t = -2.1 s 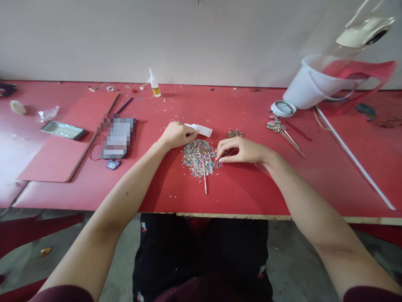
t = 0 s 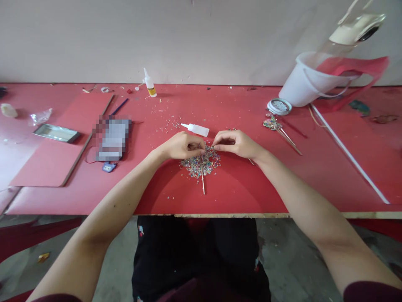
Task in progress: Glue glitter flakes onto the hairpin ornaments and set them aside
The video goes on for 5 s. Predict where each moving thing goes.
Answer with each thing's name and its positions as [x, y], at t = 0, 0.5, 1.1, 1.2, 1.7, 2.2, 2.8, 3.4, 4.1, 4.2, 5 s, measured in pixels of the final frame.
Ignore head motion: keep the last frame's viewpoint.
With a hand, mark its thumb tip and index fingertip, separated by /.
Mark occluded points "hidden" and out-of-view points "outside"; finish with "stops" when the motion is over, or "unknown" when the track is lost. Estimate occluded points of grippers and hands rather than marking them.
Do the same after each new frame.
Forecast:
small thin picking stick: [211, 147] [211, 142] [212, 137] [212, 137] [212, 138] [211, 141] [210, 142] [211, 137] stops
left hand: [203, 152]/[203, 153] [203, 148]/[202, 149] [203, 140]/[201, 143] [203, 139]/[201, 142] [205, 144]/[205, 147] [204, 147]/[204, 151] [204, 148]/[203, 153] [207, 141]/[205, 145] stops
right hand: [214, 149]/[214, 148] [215, 144]/[213, 144] [216, 140]/[214, 138] [217, 139]/[215, 137] [217, 140]/[214, 139] [215, 143]/[213, 142] [215, 144]/[212, 143] [216, 138]/[214, 138] stops

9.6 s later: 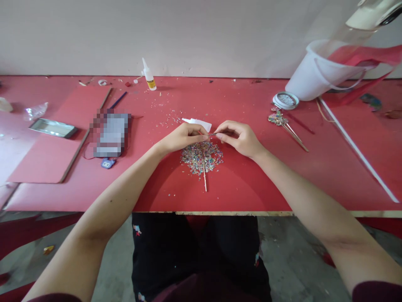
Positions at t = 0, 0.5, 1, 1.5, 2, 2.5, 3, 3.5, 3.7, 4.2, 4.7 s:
left hand: [208, 138]/[207, 142] [208, 138]/[207, 142] [206, 134]/[205, 137] [207, 132]/[205, 136] [207, 132]/[207, 134] [206, 130]/[204, 133] [207, 130]/[205, 133] stops
right hand: [217, 136]/[216, 136] [217, 136]/[216, 136] [220, 132]/[217, 132] [221, 132]/[217, 132] [223, 131]/[219, 131] [221, 130]/[218, 131] stops

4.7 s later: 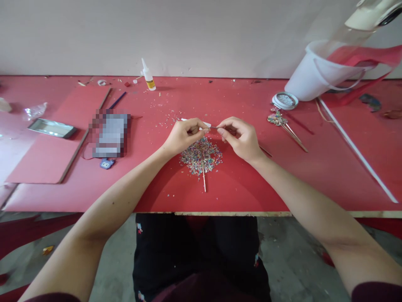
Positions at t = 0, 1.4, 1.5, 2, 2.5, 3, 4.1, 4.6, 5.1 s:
small thin picking stick: [214, 128] [209, 143] stops
left hand: [206, 131]/[207, 133] [200, 145]/[199, 142] [200, 146]/[199, 142] [199, 145]/[199, 142] [198, 145]/[199, 143] stops
right hand: [218, 130]/[219, 131] [212, 145]/[211, 146] stops

